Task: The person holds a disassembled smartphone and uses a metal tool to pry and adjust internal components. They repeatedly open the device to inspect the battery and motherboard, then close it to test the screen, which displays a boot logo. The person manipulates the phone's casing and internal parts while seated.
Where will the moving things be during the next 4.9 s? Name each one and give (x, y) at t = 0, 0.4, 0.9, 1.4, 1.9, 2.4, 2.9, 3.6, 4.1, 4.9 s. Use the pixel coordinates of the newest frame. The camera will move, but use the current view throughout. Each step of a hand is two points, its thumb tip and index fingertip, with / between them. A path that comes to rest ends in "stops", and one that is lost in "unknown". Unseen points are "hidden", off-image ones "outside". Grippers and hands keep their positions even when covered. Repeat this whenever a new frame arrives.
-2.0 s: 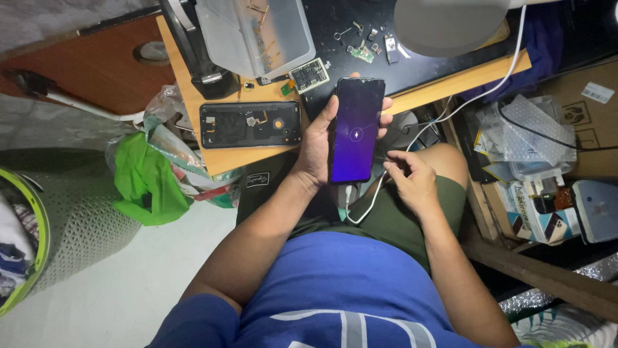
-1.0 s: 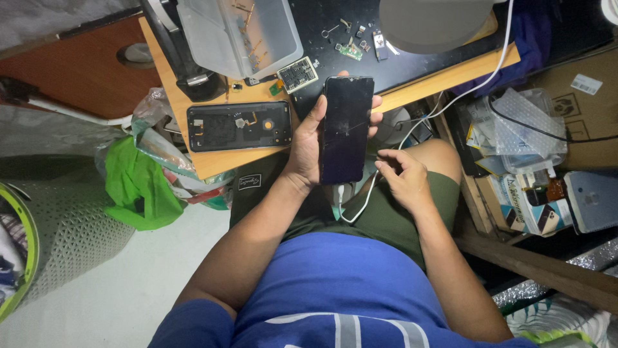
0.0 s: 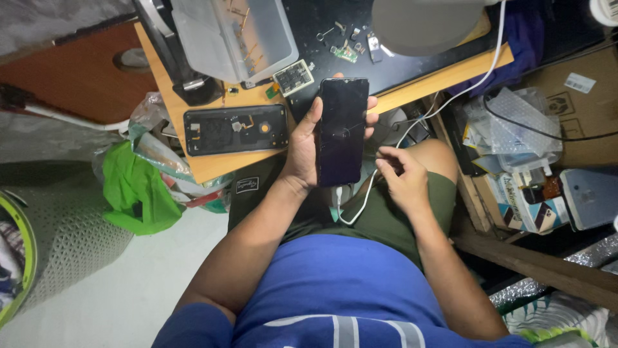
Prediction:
disassembled realme smartphone: (341, 132) (360, 129) (382, 129) (360, 128) (357, 113) (387, 135) (397, 149) (378, 144) (394, 158) (390, 151)
thin metal tweezers: hidden hidden hidden hidden hidden hidden hidden (462, 234) (448, 200) (433, 176)
white charging cable: (420, 120) (428, 115) (442, 112) (457, 109) (470, 110) (477, 94) (471, 99) (463, 104) (468, 95) (469, 95)
left hand: (316, 98)/(342, 75) (350, 108)/(347, 73) (397, 157)/(376, 81) (380, 126)/(349, 68) (367, 123)/(331, 71) (403, 168)/(369, 113) (404, 186)/(383, 138) (390, 178)/(363, 131) (398, 189)/(385, 156) (400, 181)/(378, 144)
right hand: (378, 161)/(382, 148) (342, 188)/(376, 124) (374, 191)/(387, 130) (384, 183)/(396, 127) outside outside (608, 181)/(609, 175) (454, 228)/(457, 214) (439, 188)/(446, 175) (423, 175)/(443, 165)

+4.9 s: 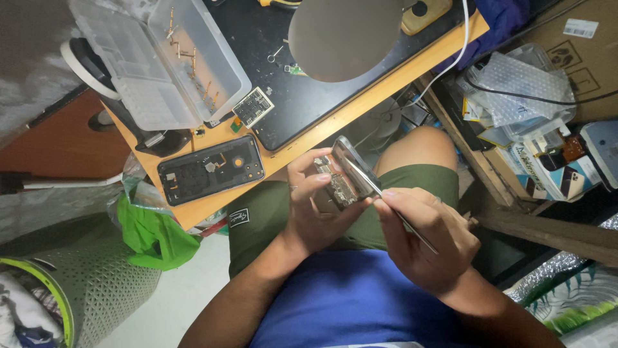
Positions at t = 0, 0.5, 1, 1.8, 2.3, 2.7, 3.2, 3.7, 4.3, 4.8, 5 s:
thin metal tweezers: (388, 201) (373, 196) (369, 193) (364, 196) stops
right hand: (380, 200)/(394, 191) (361, 199)/(372, 191) (359, 198)/(367, 188) (360, 203)/(359, 189) (357, 204)/(359, 192) stops

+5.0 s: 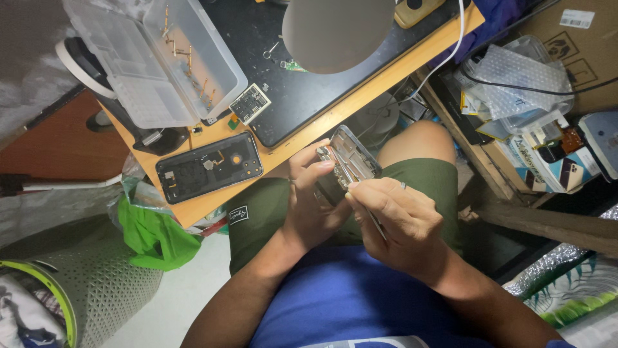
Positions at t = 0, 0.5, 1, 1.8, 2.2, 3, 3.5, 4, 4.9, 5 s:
disassembled realme smartphone: (347, 162) (347, 162) (304, 156) (284, 147) (268, 135) (284, 127) (301, 134) (315, 142) (378, 163) (382, 162)
thin metal tweezers: (357, 191) (358, 191) (499, 175) (479, 167) outside hidden hidden hidden hidden hidden
white charging cable: (415, 94) (416, 94) (404, 105) (419, 103) (436, 104) (413, 112) (406, 118) (404, 119) (415, 103) (419, 100)
left hand: (361, 190)/(327, 162) (359, 189)/(328, 163) (304, 170)/(279, 116) (244, 146)/(293, 110) (231, 123)/(272, 94) (245, 110)/(294, 85) (262, 122)/(306, 89) (280, 130)/(312, 89) (363, 154)/(371, 101) (369, 151)/(377, 99)
right hand: (352, 198)/(354, 188) (352, 198)/(354, 188) (497, 183)/(502, 175) (485, 171)/(485, 164) outside unknown

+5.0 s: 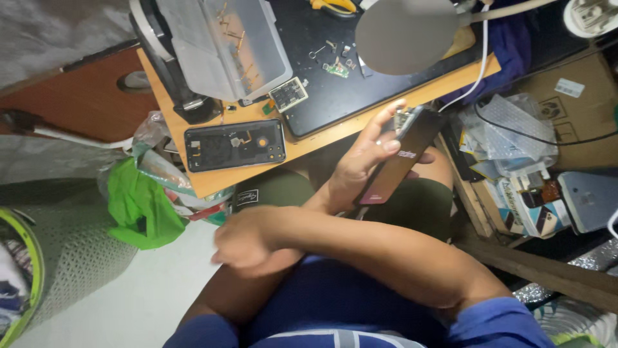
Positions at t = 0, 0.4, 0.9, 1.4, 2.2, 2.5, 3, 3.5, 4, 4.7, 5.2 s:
disassembled realme smartphone: (401, 157) (395, 162) (386, 159) (386, 163) (360, 145) (336, 125) (334, 118) (334, 117) (336, 118) (357, 119) (366, 142)
white charging cable: (445, 106) (434, 114) (431, 116) (428, 119) (422, 119) (423, 119) (426, 119) (438, 120) (442, 117) (438, 117) (436, 119)
left hand: (394, 142)/(405, 102) (388, 147)/(399, 110) (376, 145)/(385, 108) (380, 152)/(387, 114) (356, 135)/(353, 89) (330, 112)/(320, 74) (323, 103)/(316, 65) (322, 100)/(315, 63) (327, 100)/(320, 63) (360, 124)/(343, 78) (389, 151)/(372, 96)
right hand: (214, 267)/(227, 259) (206, 280)/(230, 265) (203, 295)/(212, 286) (204, 296)/(212, 286) (316, 252)/(324, 243) (375, 163)/(373, 164) (357, 168)/(356, 168) (360, 160)/(358, 162) (362, 154)/(361, 157) (369, 167)/(367, 131) (362, 185)/(359, 146)

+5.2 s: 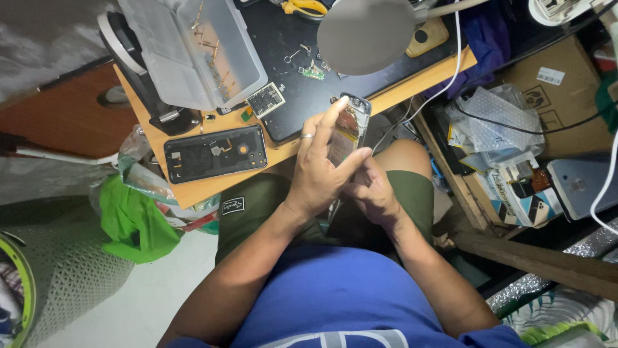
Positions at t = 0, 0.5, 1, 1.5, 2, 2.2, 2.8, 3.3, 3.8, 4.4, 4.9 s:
disassembled realme smartphone: (346, 145) (347, 145) (342, 144) (320, 133) (312, 129) stops
left hand: (366, 153)/(343, 100) (367, 159)/(344, 103) (362, 156)/(338, 100) (316, 137)/(300, 81) (302, 127)/(289, 77) stops
right hand: (347, 188)/(342, 149) (353, 188)/(343, 160) (352, 188)/(336, 153) (398, 144)/(376, 126) (389, 146)/(365, 136) (386, 148)/(363, 138) (383, 149)/(360, 140) unknown

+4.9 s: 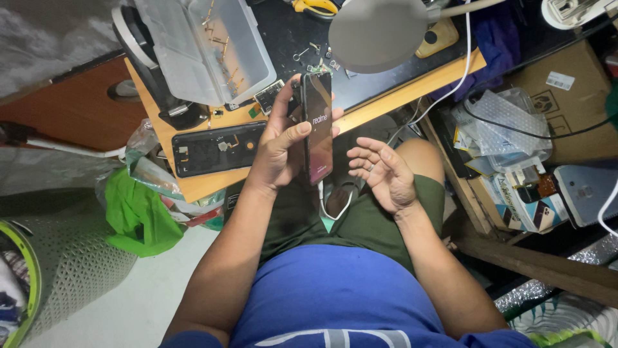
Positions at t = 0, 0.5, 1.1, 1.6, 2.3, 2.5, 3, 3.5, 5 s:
disassembled realme smartphone: (318, 128) (315, 125) (314, 129) (330, 145) (328, 145) (327, 146) (326, 145) (327, 146) (333, 137)
white charging cable: (413, 123) (412, 122) (414, 122) (414, 121) (412, 119) (412, 119) (412, 118) (415, 118) (389, 127)
left hand: (308, 126)/(297, 76) (304, 123)/(295, 76) (288, 107)/(307, 84) (307, 122)/(327, 101) (306, 124)/(319, 98) (305, 125)/(321, 101) (304, 123)/(323, 103) (305, 124)/(324, 102) (307, 127)/(323, 99)
right hand: (385, 150)/(360, 141) (399, 145)/(372, 138) (401, 146)/(377, 139) (404, 145)/(379, 137) (389, 149)/(379, 136) (370, 151)/(376, 124) (363, 135)/(359, 111) (362, 132)/(356, 118) (255, 185)/(245, 160)

